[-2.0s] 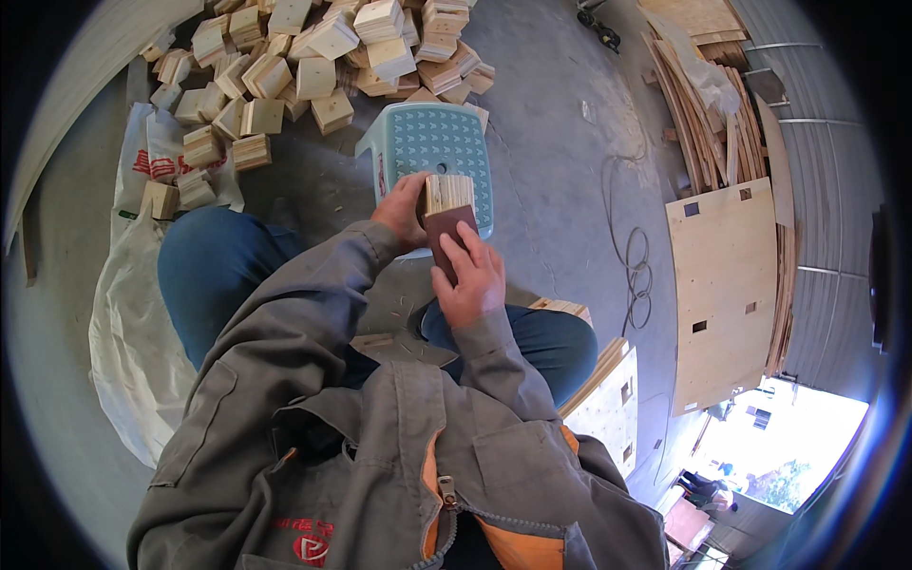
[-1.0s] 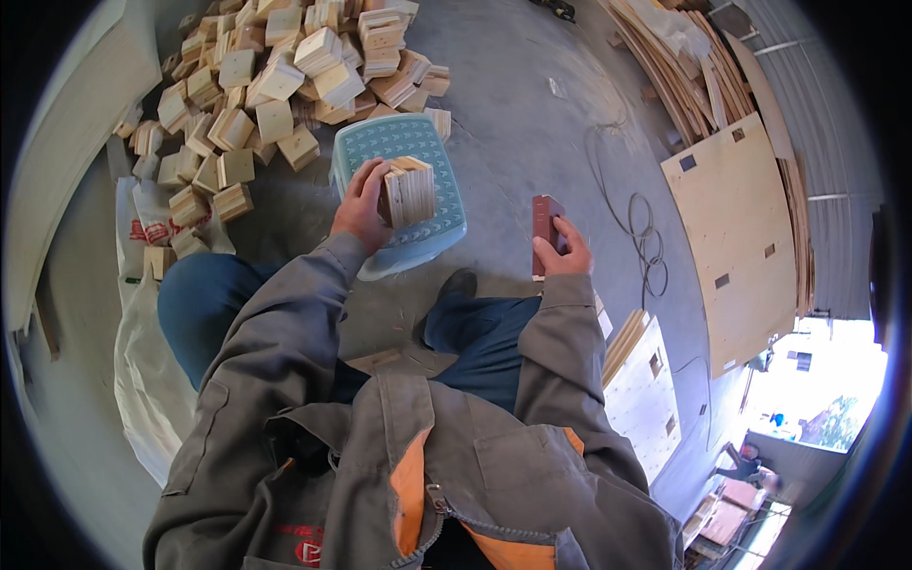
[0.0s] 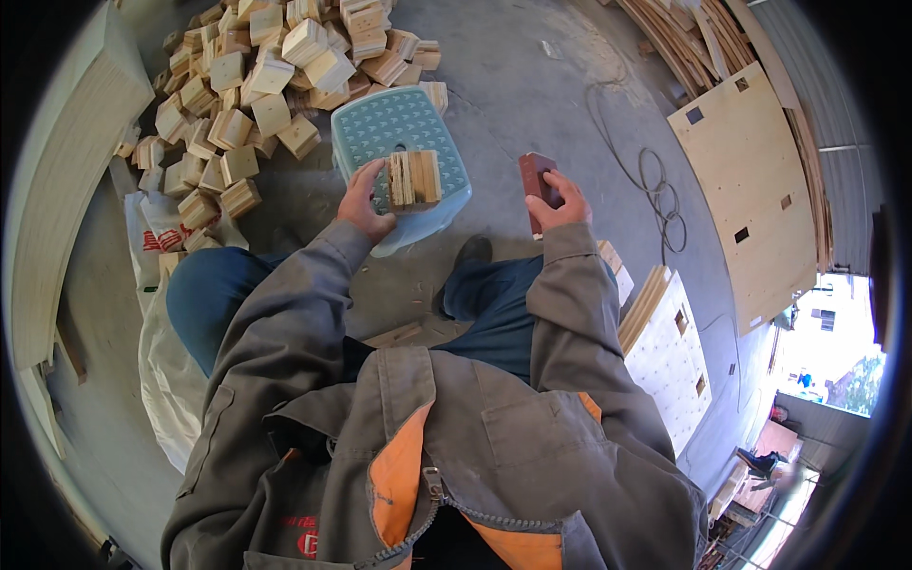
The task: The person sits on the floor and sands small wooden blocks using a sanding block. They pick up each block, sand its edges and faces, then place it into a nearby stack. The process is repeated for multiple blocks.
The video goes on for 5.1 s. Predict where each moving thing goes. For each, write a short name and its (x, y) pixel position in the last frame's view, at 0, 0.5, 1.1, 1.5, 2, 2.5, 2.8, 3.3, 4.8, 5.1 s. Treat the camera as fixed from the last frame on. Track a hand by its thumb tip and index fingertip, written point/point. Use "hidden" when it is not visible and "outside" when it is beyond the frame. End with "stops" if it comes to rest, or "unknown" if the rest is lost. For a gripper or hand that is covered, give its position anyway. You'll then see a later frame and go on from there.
reddish-brown sanding block: (539, 191) (529, 189) (515, 189) (436, 214) (423, 140) (430, 211) (410, 132) (437, 231) (453, 215) (447, 173)
left hand: (396, 213)/(381, 161) (385, 207)/(389, 177) (408, 217)/(379, 153) (419, 210)/(390, 155) (425, 208)/(395, 157) (426, 204)/(397, 158) (427, 209)/(397, 158) (429, 204)/(397, 157) (414, 202)/(389, 151) (414, 202)/(389, 150)
right hand: (530, 199)/(546, 175) (521, 199)/(536, 172) (504, 209)/(519, 176) (430, 250)/(428, 216) (417, 165)/(419, 132) (424, 241)/(420, 207) (400, 157)/(403, 126) (430, 263)/(423, 228) (448, 248)/(446, 213) (438, 200)/(440, 165)

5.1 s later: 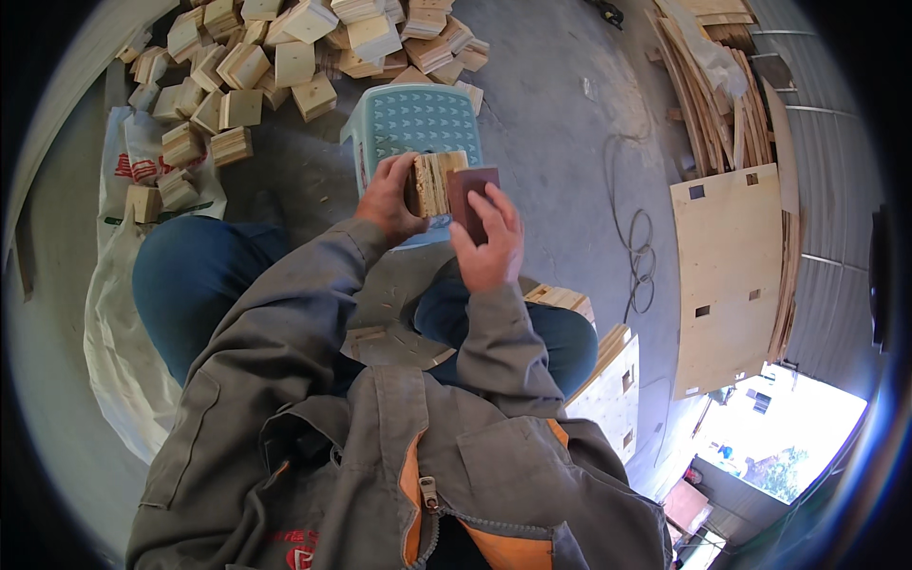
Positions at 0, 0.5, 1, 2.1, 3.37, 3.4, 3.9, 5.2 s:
layered plywood block: (437, 184) (440, 185) (441, 183) (419, 189) (418, 196) (421, 197) (395, 187) (431, 273)
reddish-brown sanding block: (475, 204) (477, 175) (498, 277) (451, 250) (470, 201) (477, 199) (445, 184) (446, 188)
left hand: (424, 217)/(416, 154) (426, 218)/(418, 154) (420, 209)/(420, 149) (406, 233)/(389, 157) (402, 234)/(396, 168) (403, 234)/(397, 169) (393, 228)/(371, 165) (395, 272)/(417, 253)
right hand: (455, 228)/(471, 194) (471, 181)/(488, 157) (494, 281)/(512, 258) (431, 284)/(452, 252) (449, 223)/(473, 195) (456, 219)/(481, 193) (449, 191)/(468, 173) (440, 324)/(486, 235)

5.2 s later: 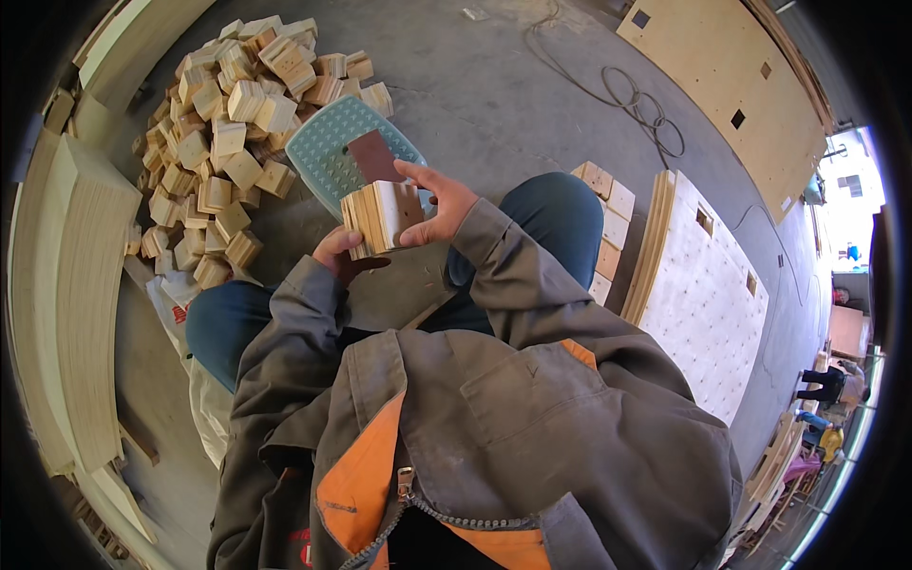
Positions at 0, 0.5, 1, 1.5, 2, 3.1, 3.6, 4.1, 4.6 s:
layered plywood block: (382, 218) (376, 196) (643, 178) (551, 349) (518, 327) (512, 332) (511, 339) hidden hidden
left hand: (353, 233)/(379, 216) (318, 215)/(368, 202) (348, 212)/(349, 213) (365, 247)/(361, 238) (352, 269)/(350, 252) (354, 274)/(356, 260) (370, 270)/(369, 257) (399, 243)/(396, 225) (268, 361)/(288, 289)
right hand: (401, 246)/(399, 163) (392, 229)/(404, 141) (620, 196)/(673, 174) (538, 365)/(579, 340) (511, 309)/(540, 317) (521, 303)/(527, 305) (524, 313)/(535, 327) (556, 314)/(561, 311) (598, 184)/(599, 162)

